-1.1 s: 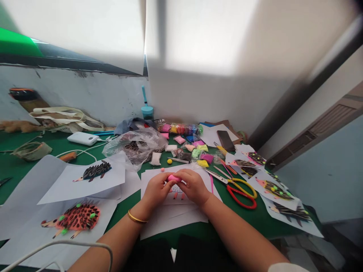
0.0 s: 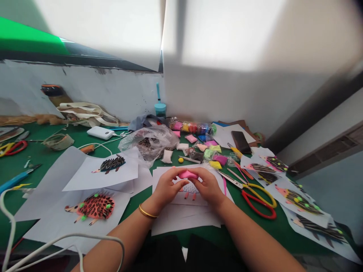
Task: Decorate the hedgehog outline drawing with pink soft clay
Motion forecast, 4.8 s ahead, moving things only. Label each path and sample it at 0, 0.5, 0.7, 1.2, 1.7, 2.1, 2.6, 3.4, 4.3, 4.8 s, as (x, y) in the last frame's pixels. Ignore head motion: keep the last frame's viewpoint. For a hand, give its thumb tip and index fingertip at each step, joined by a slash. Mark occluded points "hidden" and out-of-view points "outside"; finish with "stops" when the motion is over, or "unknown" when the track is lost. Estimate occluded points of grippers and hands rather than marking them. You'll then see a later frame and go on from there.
lump of pink soft clay: (187, 175) (185, 178) (185, 179) (184, 178) (189, 180) (203, 168) (196, 166) hidden hidden (190, 186)
left hand: (187, 180)/(188, 170) (187, 178)/(187, 177) (186, 177)/(187, 179) (185, 176)/(184, 176) (185, 178)/(187, 179) (173, 164)/(176, 164) (182, 173)/(183, 166) (185, 160)/(204, 158) (188, 163)/(204, 159) (184, 165)/(202, 163)
right hand: (189, 178)/(186, 172) (187, 181)/(182, 174) (187, 180)/(182, 175) (188, 180)/(184, 179) (188, 181)/(186, 181) (199, 168)/(195, 161) (195, 169)/(190, 157) (184, 198)/(178, 161) (182, 207)/(176, 165) (184, 200)/(178, 163)

